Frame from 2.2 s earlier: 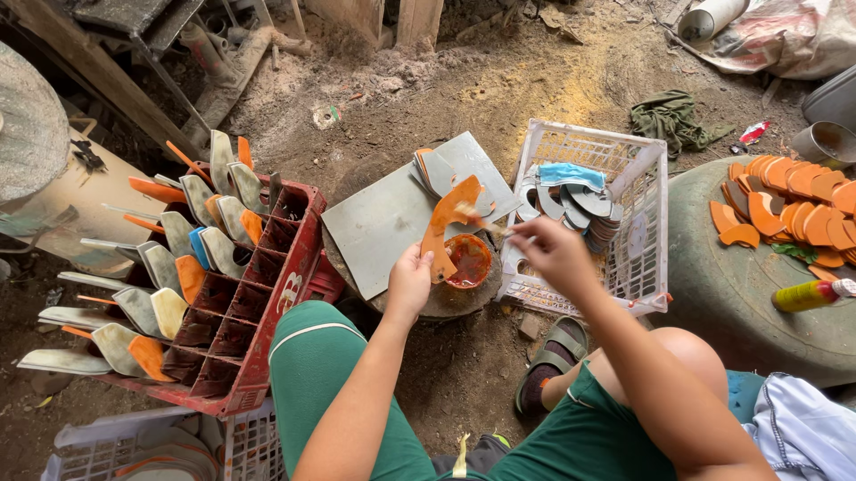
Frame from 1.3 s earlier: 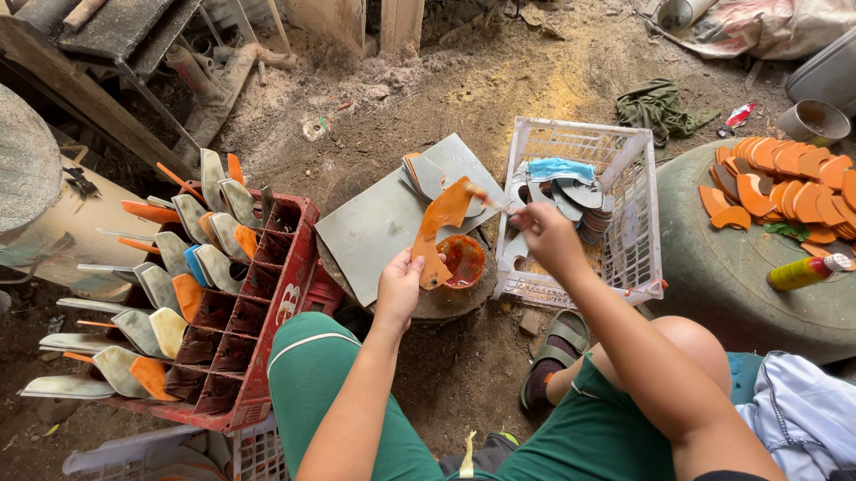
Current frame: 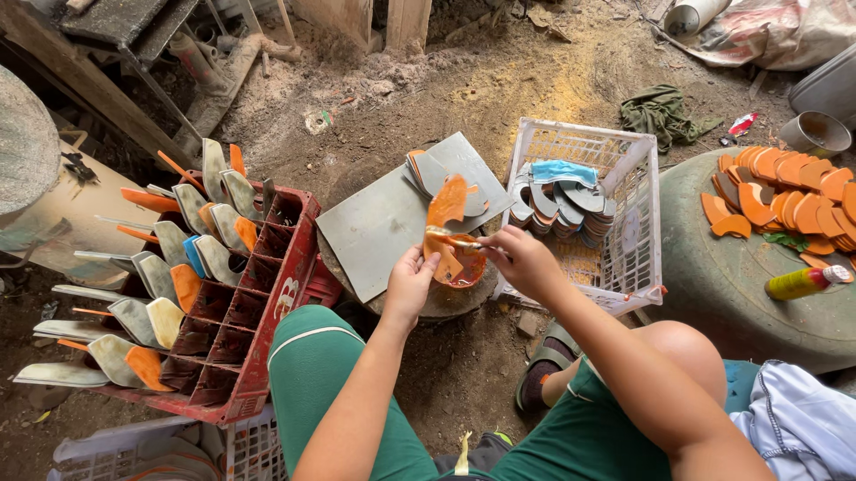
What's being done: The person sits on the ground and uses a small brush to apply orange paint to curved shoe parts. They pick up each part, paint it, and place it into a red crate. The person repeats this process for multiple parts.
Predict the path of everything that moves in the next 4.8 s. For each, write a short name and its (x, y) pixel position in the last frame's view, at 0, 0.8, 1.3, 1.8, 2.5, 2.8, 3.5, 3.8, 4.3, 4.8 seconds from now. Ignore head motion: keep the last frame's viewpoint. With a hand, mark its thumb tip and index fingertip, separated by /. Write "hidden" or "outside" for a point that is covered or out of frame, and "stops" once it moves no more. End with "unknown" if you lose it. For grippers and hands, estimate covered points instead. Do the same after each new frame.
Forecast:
curved orange-painted flat part: (440, 220) (434, 205) (454, 217) (453, 222) (457, 228) (460, 232) (449, 221) (453, 216) (460, 220) (441, 215)
small paint-stained toothbrush: (468, 242) (514, 209) (478, 247) (507, 208) (476, 234) (476, 235) (505, 217) (501, 217) (505, 194) (480, 240)
left hand: (436, 253)/(441, 241) (433, 259)/(430, 237) (424, 269)/(428, 237) (423, 275)/(429, 241) (425, 274)/(435, 243) (423, 274)/(436, 243) (425, 274)/(425, 241) (433, 270)/(431, 238) (442, 265)/(453, 245) (436, 262)/(434, 238)
right hand: (488, 251)/(487, 242) (531, 218)/(517, 226) (501, 251)/(502, 243) (517, 229)/(518, 225) (493, 240)/(495, 237) (496, 238)/(499, 232) (511, 231)/(508, 230) (513, 227)/(504, 236) (514, 208)/(505, 210) (501, 246)/(494, 261)

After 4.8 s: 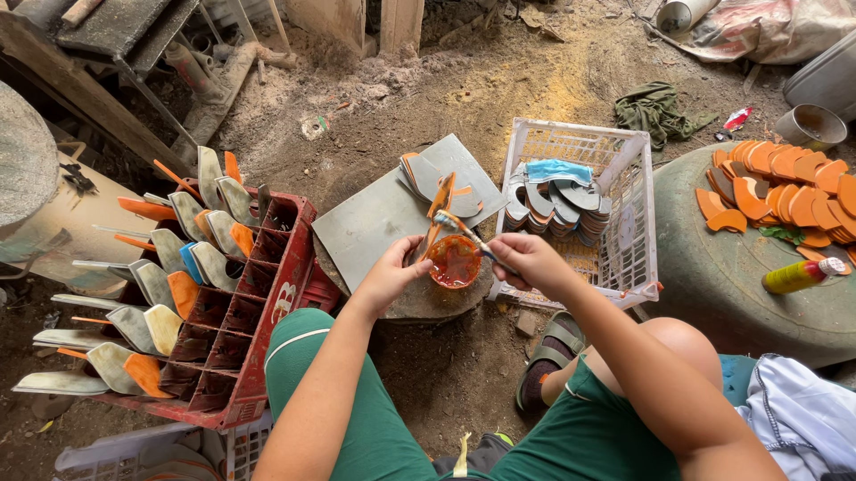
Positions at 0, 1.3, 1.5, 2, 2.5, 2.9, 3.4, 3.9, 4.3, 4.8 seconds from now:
curved orange-painted flat part: (436, 216) (452, 225) (452, 227) (452, 239) (453, 237) (444, 227) (449, 229) (450, 227) (443, 218) (426, 208)
small paint-stained toothbrush: (475, 240) (513, 196) (504, 204) (509, 206) (500, 211) (480, 223) (480, 230) (490, 209) (484, 213) (451, 260)
left hand: (431, 263)/(429, 240) (422, 281)/(426, 247) (418, 282)/(426, 248) (423, 287)/(428, 255) (423, 284)/(428, 253) (420, 280)/(420, 246) (419, 277)/(427, 244) (423, 277)/(427, 243) (423, 270)/(420, 237) (417, 261)/(408, 227)
right hand: (495, 247)/(489, 261) (522, 210)/(521, 209) (516, 221)/(521, 215) (521, 217)/(524, 214) (516, 224)/(517, 214) (492, 241)/(495, 236) (493, 238)/(496, 238) (501, 226)/(504, 225) (497, 235)/(497, 234) (475, 259)/(480, 255)

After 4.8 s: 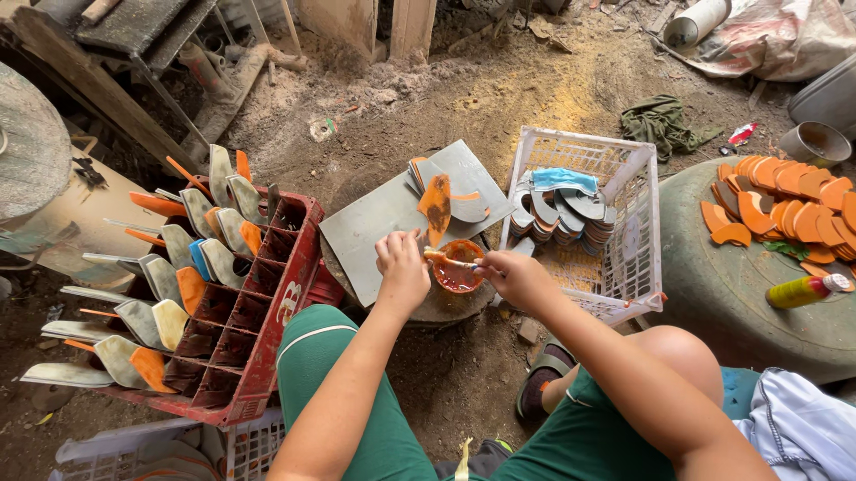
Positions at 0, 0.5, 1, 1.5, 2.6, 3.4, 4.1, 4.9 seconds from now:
curved orange-painted flat part: (436, 211) (445, 212) (458, 225) (455, 215) (465, 198) (450, 245) (436, 238) (450, 242)
small paint-stained toothbrush: (460, 263) (485, 226) (492, 215) (524, 192) (538, 181) (499, 204) (495, 245) (483, 254)
left hand: (426, 264)/(418, 230) (431, 267)/(428, 235) (433, 273)/(437, 242) (447, 268)/(438, 239) (438, 263)/(423, 209) (428, 280)/(429, 252) (427, 277)/(418, 256) (431, 280)/(428, 254)
right hand: (484, 263)/(489, 259) (499, 248)/(500, 247) (505, 227)/(512, 225) (538, 195)/(534, 208) (519, 206)/(521, 212) (500, 221)/(504, 225) (508, 260)/(514, 256) (501, 252)/(498, 252)

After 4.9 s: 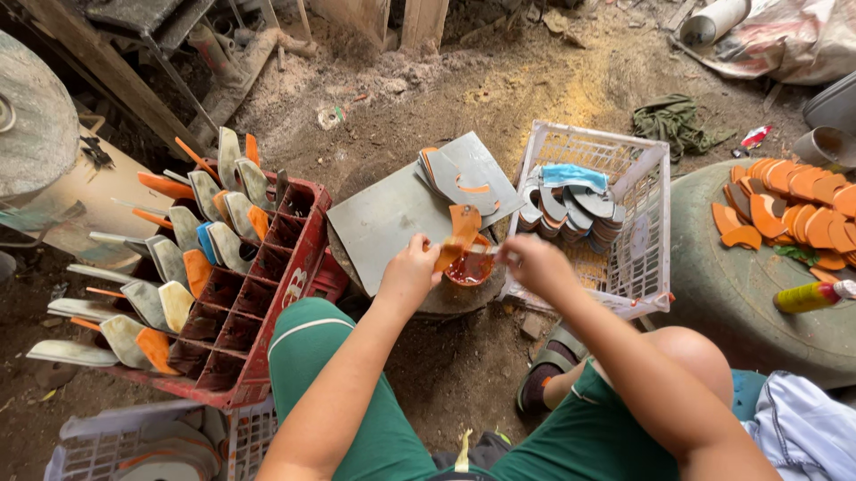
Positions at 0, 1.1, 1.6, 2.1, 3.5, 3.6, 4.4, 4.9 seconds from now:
curved orange-painted flat part: (459, 237) (465, 237) (445, 240) (453, 241) (460, 255) (460, 255) (456, 242) (466, 252)
small paint-stained toothbrush: (492, 250) (498, 228) (486, 256) (490, 253) (498, 234) (496, 238) (512, 220) (497, 254)
left hand: (438, 274)/(437, 248) (441, 279)/(443, 250) (422, 278)/(420, 255) (430, 280)/(428, 257) (434, 289)/(438, 261) stops
right hand: (510, 248)/(508, 249) (513, 247)/(519, 245) (498, 264)/(510, 262) (507, 255)/(516, 251) (511, 245)/(520, 241) (510, 246)/(521, 241) (520, 234)/(529, 232) (505, 255)/(515, 252)

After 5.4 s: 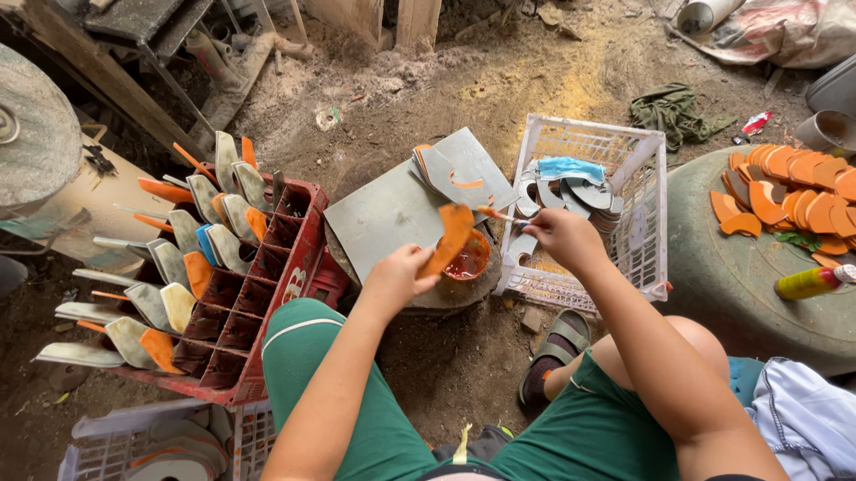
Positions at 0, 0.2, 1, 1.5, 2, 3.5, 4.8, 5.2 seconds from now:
curved orange-painted flat part: (449, 240) (428, 236) (418, 243) (438, 249) (438, 251) (424, 250) (439, 249) (443, 252)
small paint-stained toothbrush: (512, 219) (483, 254) (516, 217) (481, 238) (489, 228) (491, 244) (485, 240) (491, 224)
left hand: (433, 278)/(431, 248) (432, 255)/(432, 242) (405, 252)/(433, 243) (418, 254)/(448, 249) (422, 255)/(451, 249) (406, 260)/(436, 250) (428, 260)/(445, 240) (428, 262)/(452, 248)
right hand: (521, 234)/(529, 232) (495, 261)/(507, 258) (532, 233)/(531, 232) (494, 250)/(498, 241) (494, 249)/(501, 245) (499, 250)/(509, 249) (493, 253)/(499, 251) (495, 242)/(502, 240)

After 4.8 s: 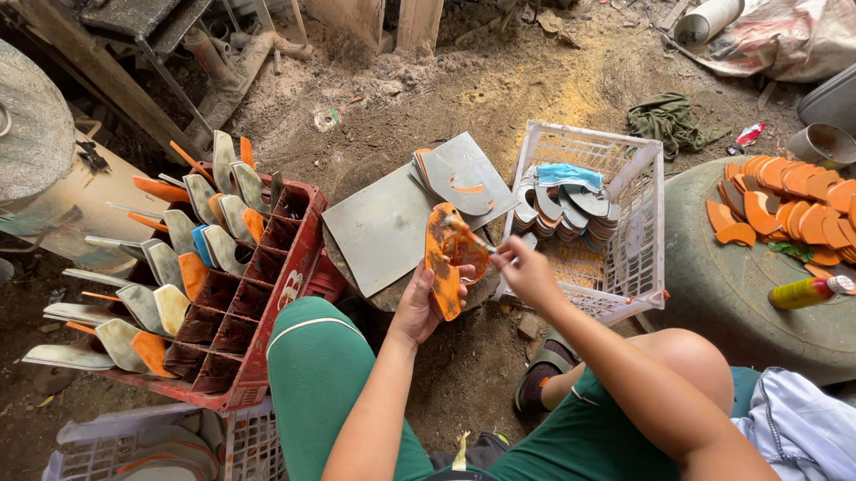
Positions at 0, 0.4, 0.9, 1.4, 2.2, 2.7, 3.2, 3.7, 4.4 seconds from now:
curved orange-painted flat part: (439, 257) (443, 259) (442, 262) (436, 263) (423, 256) (421, 254) (433, 263) (436, 267) (271, 240)
small paint-stained toothbrush: (484, 247) (491, 231) (474, 245) (483, 240) (497, 242) (509, 225) (482, 253) (497, 226) (488, 253)
left hand: (428, 268)/(444, 247) (428, 269)/(451, 255) (423, 269)/(449, 262) (417, 267)/(448, 263) (410, 265)/(434, 256) (407, 266)/(434, 253) (416, 272)/(442, 256) (416, 276)/(446, 263) (237, 293)/(228, 255)
right hand: (493, 261)/(499, 259) (495, 250)/(502, 247) (489, 257)/(495, 252) (496, 253)/(503, 247) (508, 254)/(512, 255) (514, 242)/(521, 239) (487, 252)/(491, 245) (503, 246)/(508, 243) (508, 250)/(508, 235)

